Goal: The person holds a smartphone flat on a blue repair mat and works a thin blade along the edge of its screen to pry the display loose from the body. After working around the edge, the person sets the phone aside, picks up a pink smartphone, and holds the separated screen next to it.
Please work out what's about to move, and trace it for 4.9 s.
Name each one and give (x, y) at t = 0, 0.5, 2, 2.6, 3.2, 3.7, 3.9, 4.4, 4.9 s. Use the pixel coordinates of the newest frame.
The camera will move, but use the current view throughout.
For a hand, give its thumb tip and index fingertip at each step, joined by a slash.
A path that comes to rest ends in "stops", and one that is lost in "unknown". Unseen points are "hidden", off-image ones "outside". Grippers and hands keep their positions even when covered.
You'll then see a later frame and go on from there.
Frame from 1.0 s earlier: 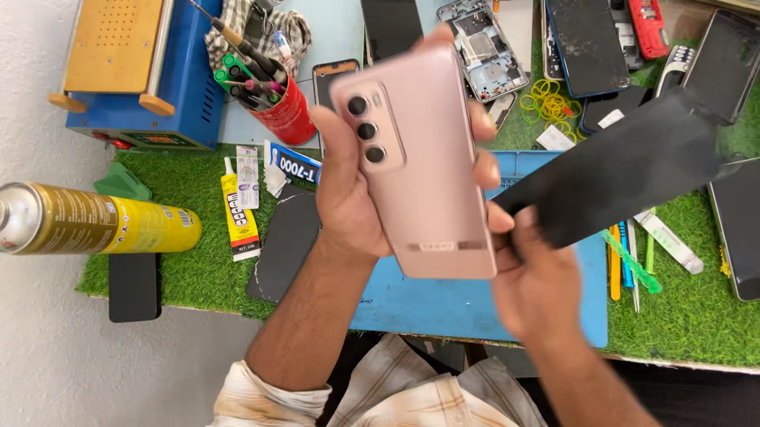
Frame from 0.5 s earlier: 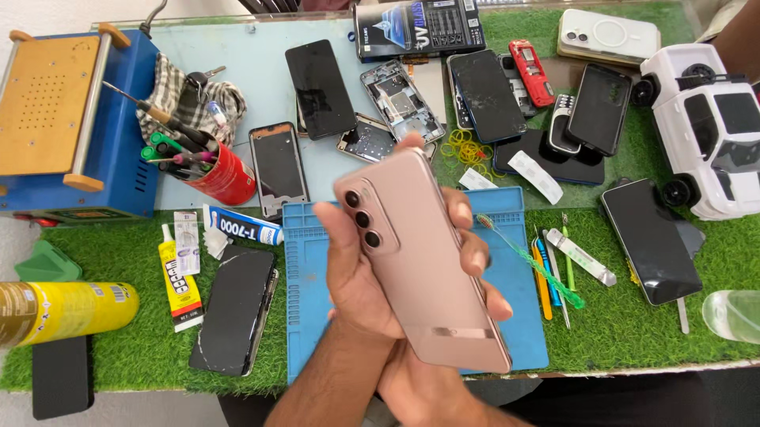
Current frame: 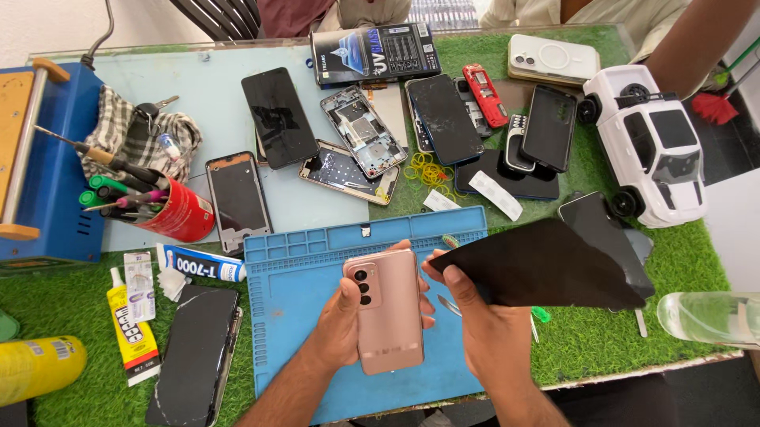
pink smartphone: (387, 311) (385, 318) (387, 322) (381, 321) (353, 300) (343, 295) (345, 297) (356, 302) (360, 307)
thin black flexible sheet: (546, 268) (543, 283) (486, 326) (463, 325) (413, 343) (427, 347) (432, 355) (481, 307) (474, 279)
left hand: (340, 280)/(406, 244) (342, 296)/(410, 256) (393, 318)/(400, 269) (391, 319)/(394, 268) (353, 294)/(360, 259) (338, 284)/(346, 250) (341, 284)/(351, 252) (346, 283)/(363, 256) (351, 284)/(370, 257)
right hand: (455, 274)/(450, 259) (439, 280)/(440, 269) (412, 292)/(421, 282) (409, 291)/(418, 277) (396, 312)/(402, 289) (404, 324)/(409, 304) (406, 322)/(413, 308) (408, 324)/(416, 321) (409, 342)/(418, 317)

